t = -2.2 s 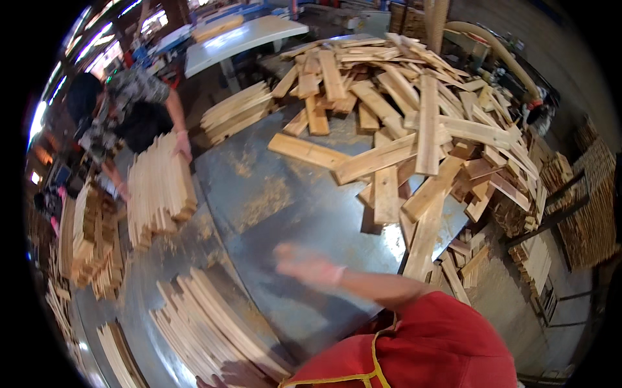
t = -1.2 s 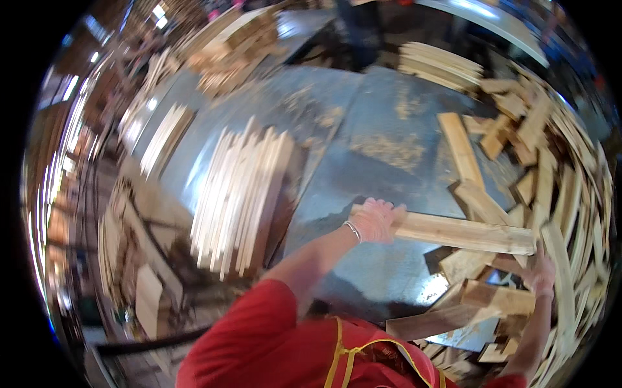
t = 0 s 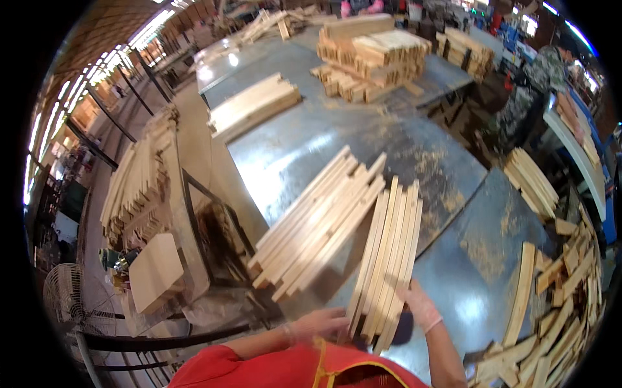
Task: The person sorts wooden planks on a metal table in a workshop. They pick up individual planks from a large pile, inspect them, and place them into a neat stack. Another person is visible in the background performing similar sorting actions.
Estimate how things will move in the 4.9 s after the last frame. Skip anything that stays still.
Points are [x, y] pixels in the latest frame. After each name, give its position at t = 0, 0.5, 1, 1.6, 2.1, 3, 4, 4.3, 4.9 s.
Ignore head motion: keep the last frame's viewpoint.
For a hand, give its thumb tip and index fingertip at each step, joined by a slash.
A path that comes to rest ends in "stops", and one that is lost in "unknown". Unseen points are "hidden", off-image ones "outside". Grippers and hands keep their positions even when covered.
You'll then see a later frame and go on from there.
bundle of wooden planks: [386, 264] [391, 251] [445, 245] [354, 258] [334, 254] stops
wooden plank: hidden hidden hidden hidden [510, 355] [358, 261] hidden hidden hidden
knotted wooden plank: hidden hidden hidden hidden [513, 367] [419, 316] hidden hidden hidden
pale wooden plank: hidden hidden hidden hidden hidden hidden [503, 331] [490, 307] [421, 268]
light yellow wooden plank: hidden hidden hidden hidden hidden [542, 364] [542, 364] [532, 361] [412, 308]
left hand: [343, 319]/[347, 311] [394, 245]/[370, 233] [401, 237]/[402, 189] [290, 218]/[285, 210] outside [334, 312]/[349, 293] [438, 355]/[450, 337] [474, 324]/[479, 333] [397, 306]/[424, 313]
right hand: [391, 290]/[394, 277] [401, 255]/[406, 251] [440, 249]/[453, 232] [353, 282]/[363, 279] [450, 335]/[465, 330] [391, 344]/[397, 329] [468, 366]/[465, 358] [529, 357]/[528, 360] [385, 310]/[392, 303]

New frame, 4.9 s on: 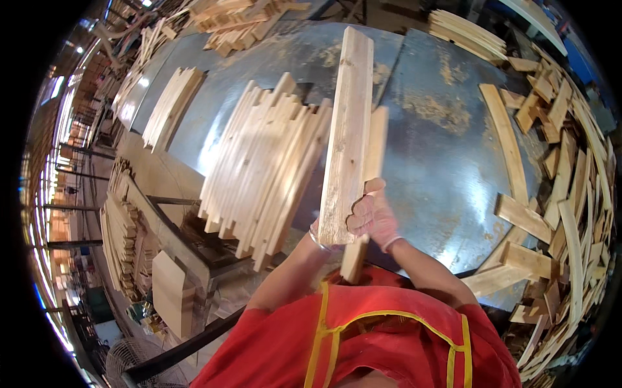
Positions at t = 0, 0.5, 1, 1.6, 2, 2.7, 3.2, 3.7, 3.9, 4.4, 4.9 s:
light yellow wooden plank: [370, 184] [409, 216] [489, 346] [559, 318] [569, 328] hidden hidden hidden hidden hidden hidden
tan wooden plank: [528, 260] [528, 260] [528, 260] [535, 256] [529, 260] [428, 203] [389, 180] hidden hidden hidden hidden
bundle of pale wooden planks: hidden hidden hidden hidden hidden hidden hidden [560, 336] [547, 337] [551, 328] [574, 255]
left hand: [343, 186]/[383, 183] [324, 215]/[324, 210] [498, 267]/[521, 244] [510, 264]/[529, 236] [496, 264]/[513, 240] [440, 199]/[432, 180] [368, 212]/[370, 179] [386, 167]/[386, 144] [570, 310]/[586, 293] [561, 332]/[571, 307] [557, 278]/[553, 254]
right hand: [360, 204]/[364, 194] [416, 215]/[439, 180] [438, 366]/[442, 361] [526, 378]/[526, 377] [539, 350]/[548, 349] [448, 256]/[446, 245] [380, 259]/[376, 238] [522, 349]/[518, 351] [535, 360]/[532, 350] [542, 353]/[545, 334] [576, 273]/[569, 259]

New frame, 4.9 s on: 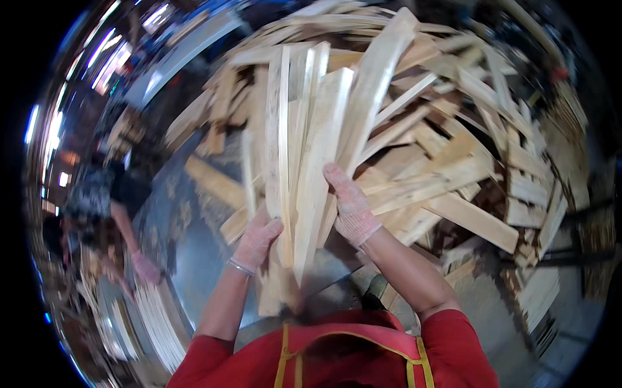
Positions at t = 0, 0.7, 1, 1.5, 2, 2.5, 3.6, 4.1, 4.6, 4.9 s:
bundle of pale wooden planks: [311, 155] [201, 294] [191, 300] [201, 274] [187, 289] [184, 289] [186, 300] [133, 273] [183, 308] [160, 314]
left hand: [284, 220]/[287, 198] [204, 309]/[214, 302] [197, 322]/[204, 312] [195, 300]/[207, 294] [187, 306]/[187, 297] [194, 323]/[178, 313] [183, 307]/[180, 305] [127, 298]/[113, 291] [173, 333]/[175, 333] [168, 320]/[157, 311]
right hand: [328, 163]/[316, 165] [212, 314]/[228, 308] [193, 310]/[201, 300] [222, 275]/[224, 262] [188, 302]/[192, 293] [187, 292]/[196, 278] [169, 302]/[181, 300] [131, 302]/[122, 280] [192, 335]/[184, 327] [205, 232]/[211, 208]

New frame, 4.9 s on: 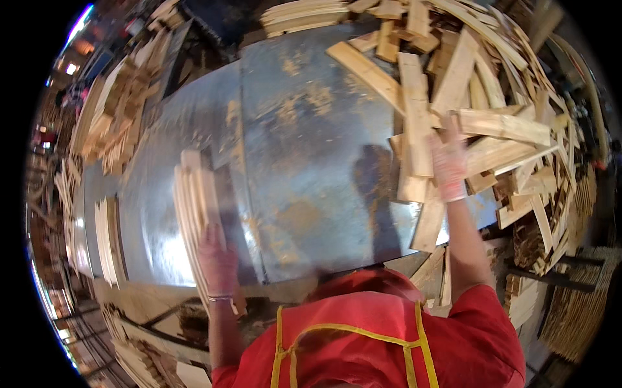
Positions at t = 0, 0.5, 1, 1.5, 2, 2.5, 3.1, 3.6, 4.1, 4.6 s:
long wooden plank: [415, 114] [437, 114] [392, 146] [202, 239] hidden hidden hidden hidden hidden hidden
wooden plank: hidden [521, 171] [498, 175] [239, 214] hidden hidden hidden hidden hidden hidden
bunch of wooden planks: hidden hidden hidden hidden [486, 149] [506, 150] [445, 167] [334, 208] [291, 181] [255, 194]
left hand: [226, 242]/[212, 225] [404, 160]/[392, 151] [363, 218]/[341, 201] [235, 259]/[218, 254] [188, 250]/[170, 248] [473, 143]/[471, 107] [397, 168]/[401, 179] [325, 213]/[320, 201] [299, 210]/[280, 170] [254, 192]/[246, 174]
right hand: [427, 137]/[447, 117] [518, 161]/[526, 169] [509, 143]/[513, 146] [239, 240]/[245, 218] [308, 215]/[310, 185] [507, 160]/[506, 166] [444, 198]/[435, 188] [334, 233]/[341, 214] [289, 205]/[306, 152] [272, 198]/[266, 153]

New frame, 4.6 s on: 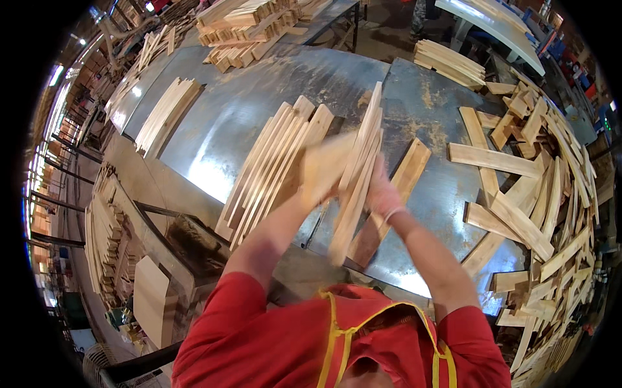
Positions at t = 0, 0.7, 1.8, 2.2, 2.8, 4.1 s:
bunch of wooden planks: [355, 170] [297, 181] [295, 182] [298, 170] stops
pale wooden plank: [522, 225] [522, 225] [522, 225] [513, 227] [453, 176] hidden
left hand: [359, 167]/[357, 151] [298, 225]/[281, 198] [264, 184]/[260, 169] [411, 172]/[418, 146] [414, 198]/[415, 180] [287, 226]/[280, 206]
right hand: [358, 183]/[379, 147] [302, 207]/[311, 183] [361, 201]/[366, 188] [532, 251]/[530, 255] [512, 236]/[513, 239] [518, 269]/[534, 269]

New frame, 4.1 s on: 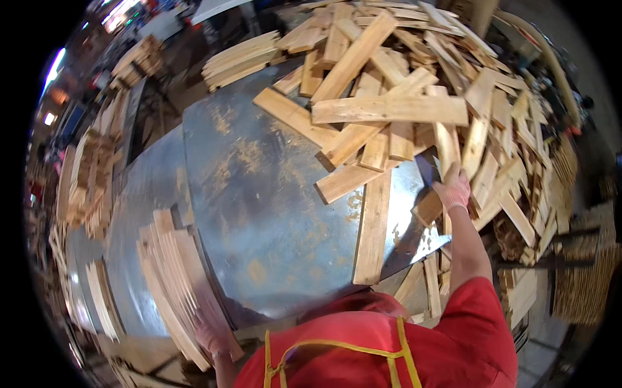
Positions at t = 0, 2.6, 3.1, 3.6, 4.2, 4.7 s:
orange-tinted wooden plank: [355, 58] [355, 58] [355, 58] [355, 58] [341, 99] [249, 228]
pale knotted wooden plank: hidden hidden [395, 116] [395, 116] [378, 115] [346, 187]
left hand: [215, 319]/[199, 310] [242, 288]/[237, 283] [229, 304]/[207, 294] [316, 129]/[299, 105] [337, 161]/[335, 153] [273, 289]/[272, 287]
right hand: [442, 180]/[461, 164] [276, 232]/[274, 228] [265, 199]/[263, 192] [401, 105]/[405, 101] [375, 132]/[391, 113] [347, 209]/[359, 176]

